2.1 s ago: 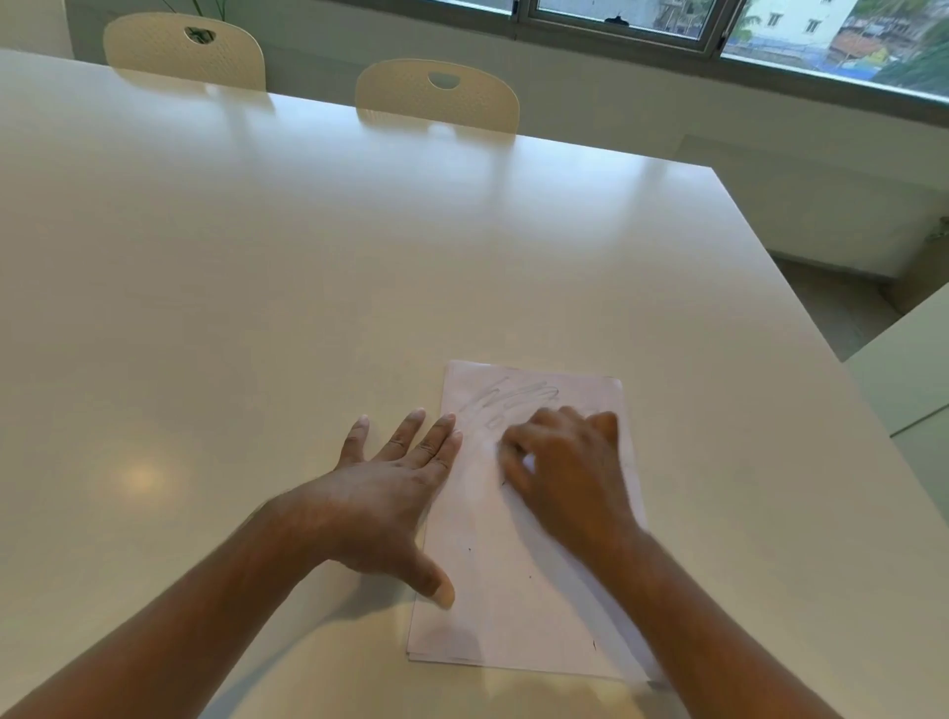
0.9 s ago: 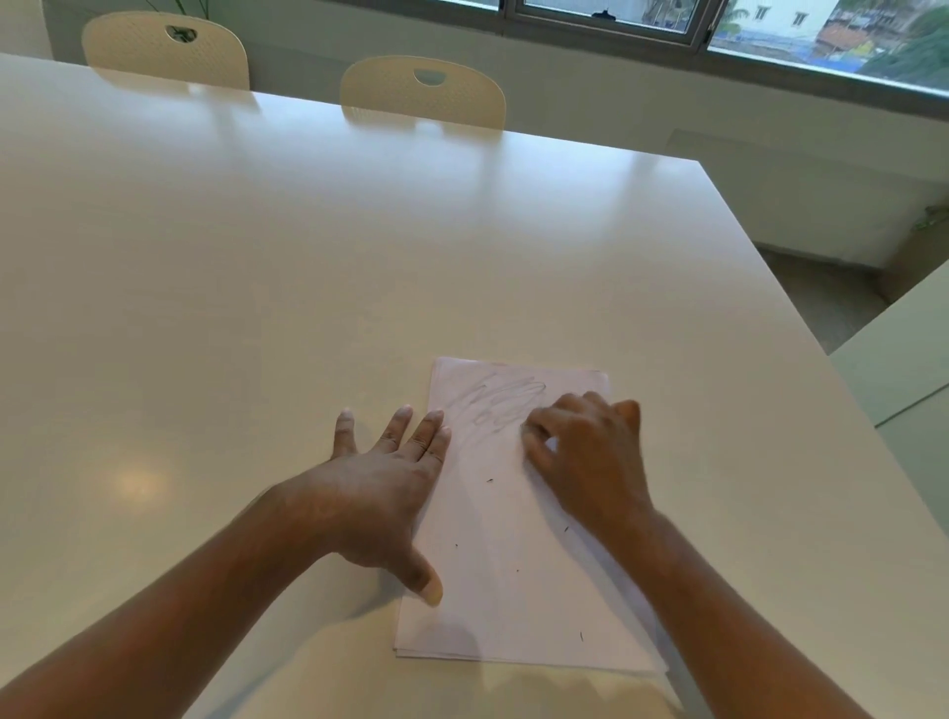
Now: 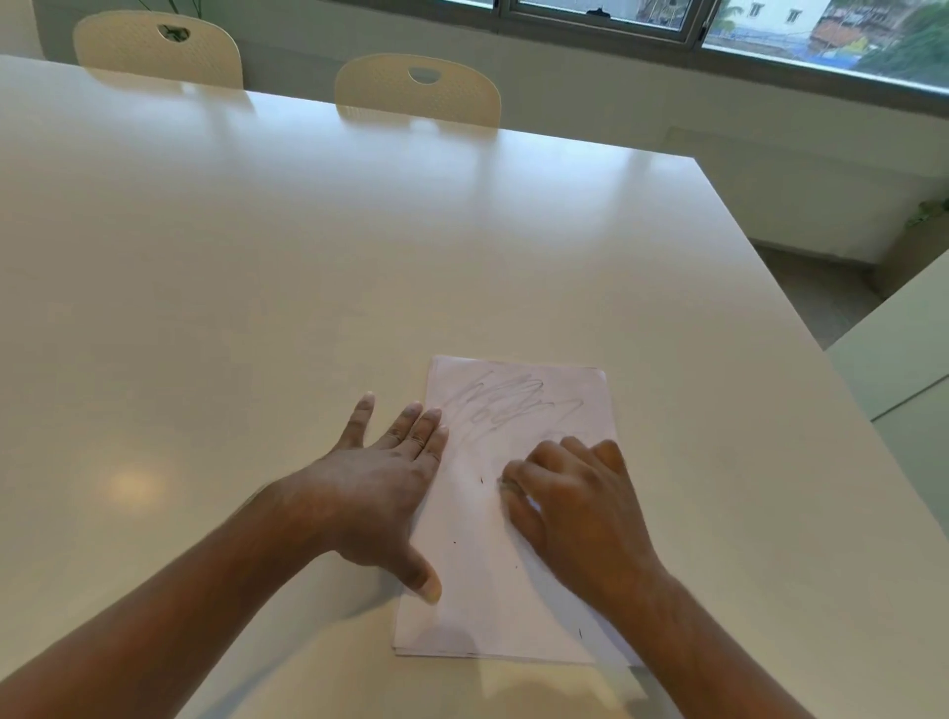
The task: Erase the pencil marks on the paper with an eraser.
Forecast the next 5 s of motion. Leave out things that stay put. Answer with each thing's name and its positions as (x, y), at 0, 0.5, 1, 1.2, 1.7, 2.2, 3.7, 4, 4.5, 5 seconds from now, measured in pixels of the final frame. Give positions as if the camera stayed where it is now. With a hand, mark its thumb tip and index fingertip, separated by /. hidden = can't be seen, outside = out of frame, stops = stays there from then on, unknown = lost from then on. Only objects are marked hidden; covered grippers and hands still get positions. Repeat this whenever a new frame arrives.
small white eraser: (503, 483) (536, 471) (545, 450) (514, 472) (514, 459) (554, 424) (569, 441) (544, 444) (573, 412) (540, 421)
left hand: (438, 586)/(441, 420) (508, 524)/(490, 407) (512, 527)/(514, 401) (512, 527)/(511, 399) (508, 527)/(510, 399) (508, 528)/(514, 399) (508, 529)/(532, 408) (506, 530)/(533, 407) (505, 531)/(534, 408) (506, 527)/(530, 401)
right hand: (519, 482)/(523, 492) (548, 475)/(547, 474) (556, 446)/(559, 454) (524, 472)/(527, 481) (526, 455)/(535, 470) (565, 418)/(569, 432) (581, 437)/(584, 450) (555, 443)/(558, 454) (584, 406)/(586, 422) (553, 419)/(558, 431)

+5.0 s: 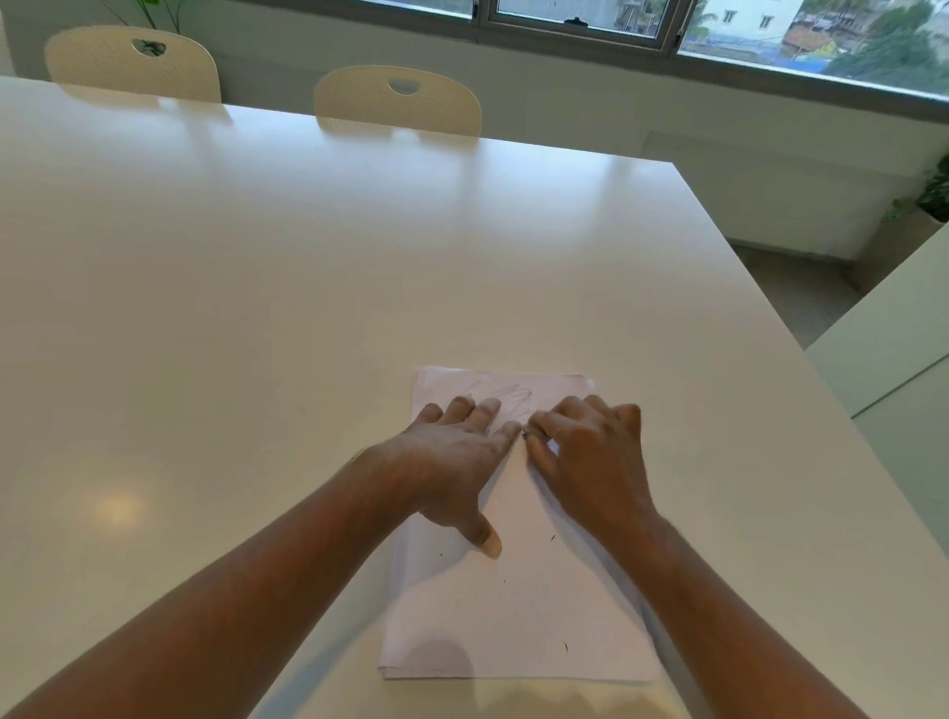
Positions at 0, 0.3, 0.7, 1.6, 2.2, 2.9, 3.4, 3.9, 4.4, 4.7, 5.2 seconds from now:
small white eraser: (526, 431) (552, 411) (543, 413) (555, 410) (546, 425) (559, 454) (571, 467) (544, 530) (574, 504) (531, 449) (519, 458)
left hand: (494, 542)/(516, 412) (493, 542)/(514, 412) (493, 542)/(516, 412) (492, 543)/(510, 411) (493, 546)/(511, 412) (494, 544)/(510, 412) (493, 544)/(509, 412) (493, 543)/(511, 411) (497, 544)/(510, 411) (499, 546)/(501, 406) (429, 516)/(436, 389)
right hand: (539, 429)/(544, 442) (563, 409)/(564, 424) (554, 411)/(558, 427) (569, 409)/(576, 427) (558, 425)/(565, 444) (574, 449)/(579, 468) (585, 462)/(593, 484) (554, 533)/(560, 545) (583, 500)/(583, 516) (538, 439)/(531, 444) (530, 444)/(521, 453)

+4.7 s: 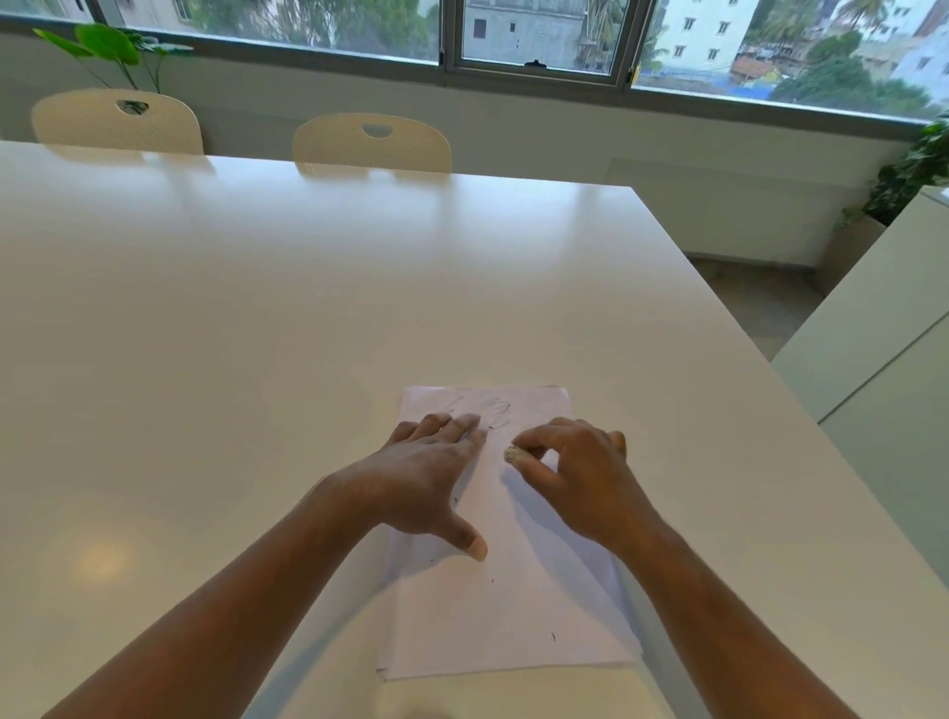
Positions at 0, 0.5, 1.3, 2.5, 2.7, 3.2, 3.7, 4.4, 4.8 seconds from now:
small white eraser: (510, 454) (501, 464) (418, 474) (426, 414) (411, 421) (440, 400) (466, 385) (476, 396) (460, 408)
left hand: (487, 548)/(481, 417) (419, 525)/(420, 406) (414, 545)/(416, 407) (414, 540)/(405, 398) stops
right hand: (516, 444)/(510, 449) (509, 450)/(503, 460) (421, 472)/(424, 476) (431, 403)/(437, 417) (417, 416)/(423, 429) (447, 391)/(457, 408) (478, 376)/(484, 394) (487, 392)/(496, 410) (473, 405)/(482, 422)

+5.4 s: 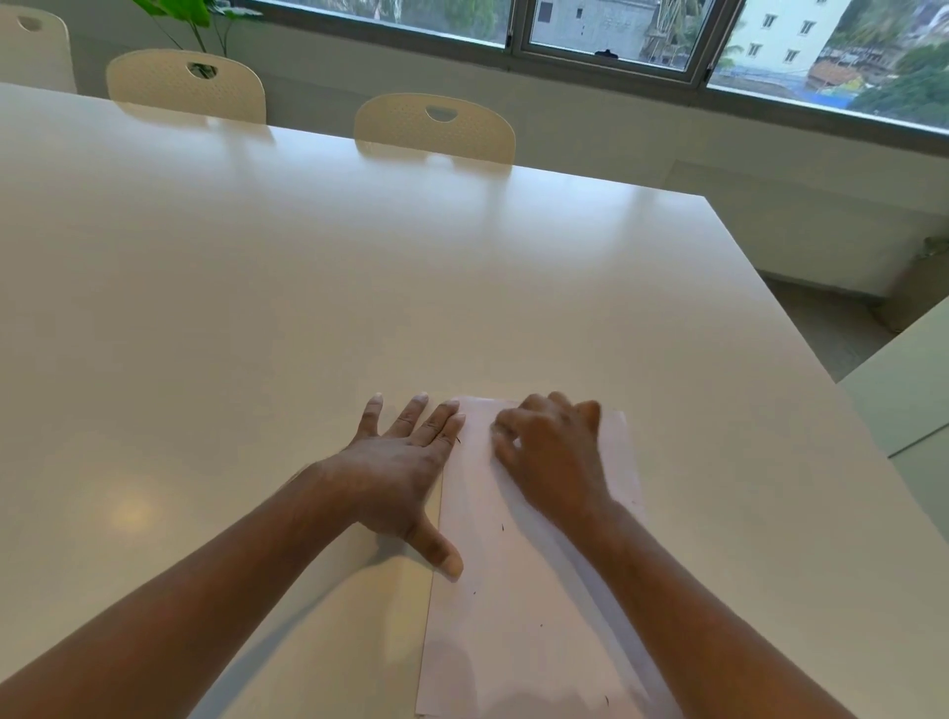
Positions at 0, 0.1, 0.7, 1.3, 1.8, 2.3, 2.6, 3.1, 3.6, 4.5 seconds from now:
small white eraser: (495, 428) (456, 471) (483, 449) (474, 496) (548, 438) (540, 432) (557, 420) (543, 436) (545, 421) (533, 413)
left hand: (458, 572)/(456, 409) (458, 570)/(456, 409) (458, 573)/(456, 412) (458, 572)/(454, 410) (459, 574)/(455, 411) (459, 574)/(455, 412) (459, 576)/(456, 412) (499, 463)/(477, 403) (517, 482)/(516, 411) (515, 482)/(517, 408)
right hand: (508, 426)/(512, 444) (469, 473)/(473, 482) (492, 439)/(496, 456) (485, 497)/(492, 508) (562, 433)/(569, 453) (549, 432)/(554, 452) (569, 417)/(573, 437) (554, 435)/(548, 436) (556, 419)/(557, 437) (542, 413)/(542, 427)

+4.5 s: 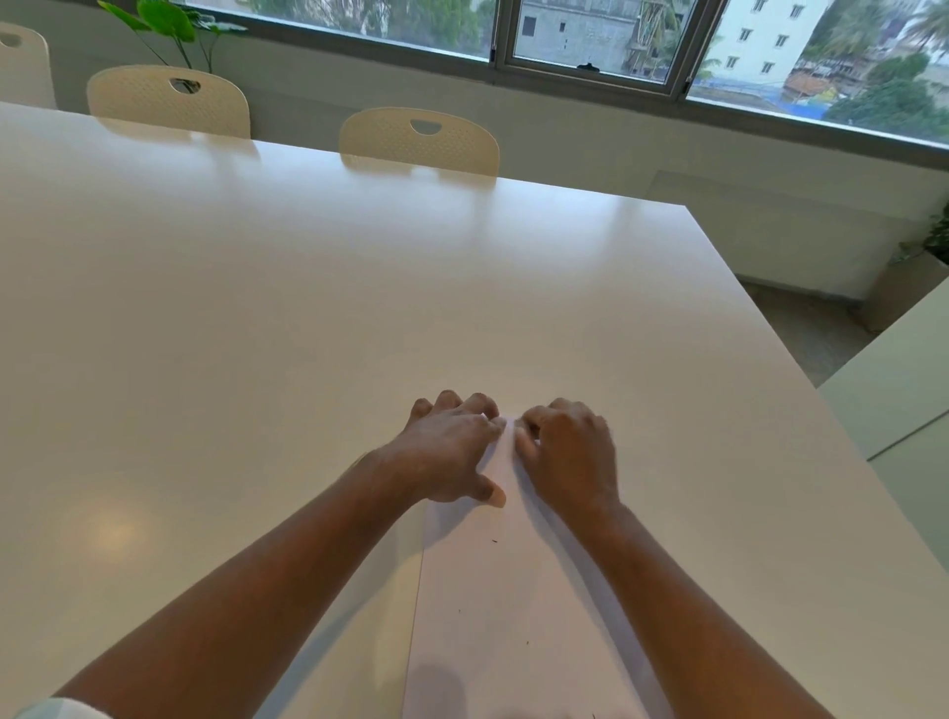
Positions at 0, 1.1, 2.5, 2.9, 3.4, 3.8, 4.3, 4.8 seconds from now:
small white eraser: (519, 426) (507, 472) (522, 464) (520, 477) (499, 484) (484, 503) (506, 480) (552, 440)
left hand: (502, 495)/(503, 421) (502, 496)/(502, 420) (502, 496)/(501, 423) (503, 496)/(503, 419) (481, 534)/(480, 428) (480, 532)/(479, 420) (481, 533)/(478, 422) (479, 531)/(485, 426)
right hand: (527, 425)/(528, 438) (516, 471)/(523, 489) (534, 468)/(539, 486) (530, 474)/(533, 492) (515, 488)/(506, 483) (498, 512)/(490, 512) (516, 482)/(528, 499) (564, 438)/(566, 452)

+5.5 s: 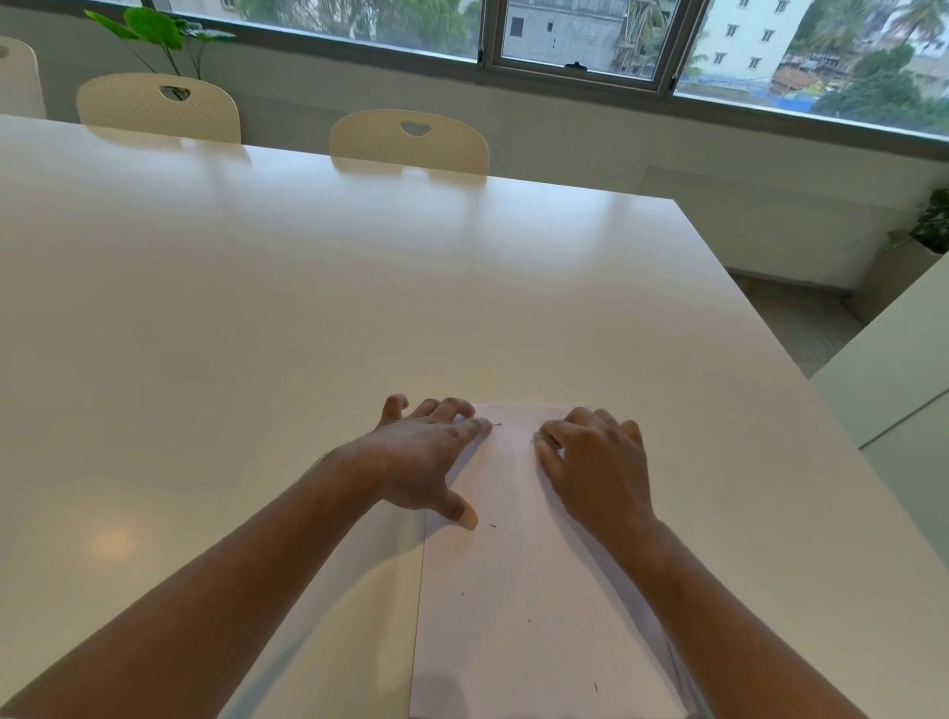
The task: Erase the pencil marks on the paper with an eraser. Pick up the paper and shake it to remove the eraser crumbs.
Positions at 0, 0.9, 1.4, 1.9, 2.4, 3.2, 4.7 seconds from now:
small white eraser: (538, 437) (594, 573) (656, 572) (686, 480) hidden hidden (700, 480)
white paper sheets: (523, 559) (523, 559) (523, 559) (523, 559) (523, 559) (535, 558) (550, 546)
left hand: (475, 518)/(489, 417) (478, 517)/(491, 419) (478, 518)/(490, 420) (477, 520)/(491, 420) (478, 521)/(492, 421) (475, 521)/(492, 421) (412, 489)/(402, 450)
right hand: (548, 436)/(549, 451) (608, 584)/(619, 605) (649, 564)/(647, 560) (678, 474)/(685, 485) (673, 449)/(685, 434) (560, 399)/(579, 419) (624, 539)/(609, 526)

